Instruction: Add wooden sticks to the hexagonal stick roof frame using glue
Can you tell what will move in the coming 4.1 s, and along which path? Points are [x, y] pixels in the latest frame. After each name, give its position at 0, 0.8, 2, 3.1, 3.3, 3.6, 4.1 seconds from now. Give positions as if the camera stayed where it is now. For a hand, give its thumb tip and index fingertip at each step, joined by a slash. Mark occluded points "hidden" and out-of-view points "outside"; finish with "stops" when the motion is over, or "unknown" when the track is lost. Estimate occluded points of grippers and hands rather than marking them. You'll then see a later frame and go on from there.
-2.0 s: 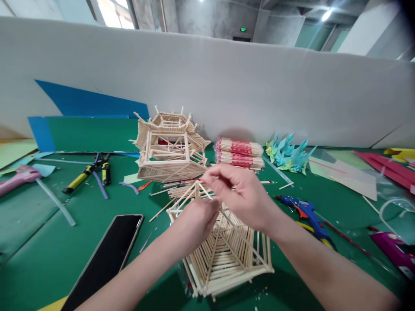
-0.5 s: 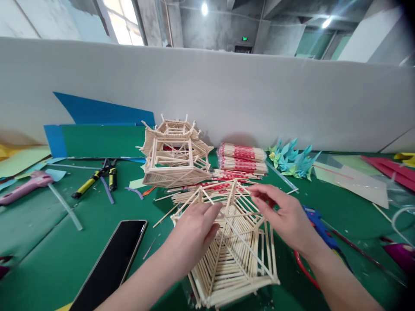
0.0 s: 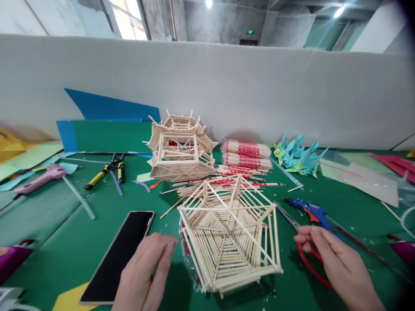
left hand: [171, 250]/[177, 253] [153, 259]/[159, 256] [214, 261]/[221, 260] unknown
right hand: [312, 231]/[301, 231] [313, 251]/[308, 259] [304, 237]/[300, 232] [261, 211]/[260, 205] [262, 214]/[260, 208] [270, 213]/[272, 215] [277, 218]/[276, 222]

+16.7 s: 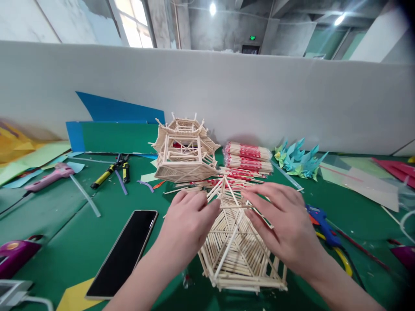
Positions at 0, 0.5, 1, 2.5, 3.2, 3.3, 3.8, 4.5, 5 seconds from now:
long wooden stick: [211, 206] [198, 213] [196, 213] [201, 211] [201, 210] [201, 210] [200, 213] [197, 216] [196, 216]
left hand: [214, 210]/[218, 208] [187, 219]/[193, 214] [186, 217]/[192, 210] [187, 215]/[196, 212] [185, 213]/[193, 211] [185, 214]/[193, 212] [187, 217]/[194, 216] stops
right hand: [252, 211]/[241, 191] [245, 210]/[236, 207] [244, 213]/[235, 212] [248, 209]/[244, 212] [247, 209]/[243, 214] [247, 209]/[242, 212] [245, 210]/[240, 214] [243, 213]/[241, 216] [242, 212]/[241, 216]

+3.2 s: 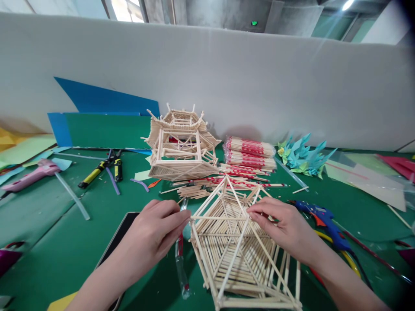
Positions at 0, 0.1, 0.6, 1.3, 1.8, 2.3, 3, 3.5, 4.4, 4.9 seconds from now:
long wooden stick: [201, 218] [201, 218] [201, 221] [196, 224] stops
left hand: [183, 222]/[192, 218] [183, 222]/[192, 219] [184, 227]/[193, 223] [186, 228]/[193, 224] [185, 229]/[193, 221] [184, 230]/[193, 227] [179, 230]/[186, 222] [130, 218]/[120, 242] [178, 228]/[189, 222] [179, 228]/[189, 223]

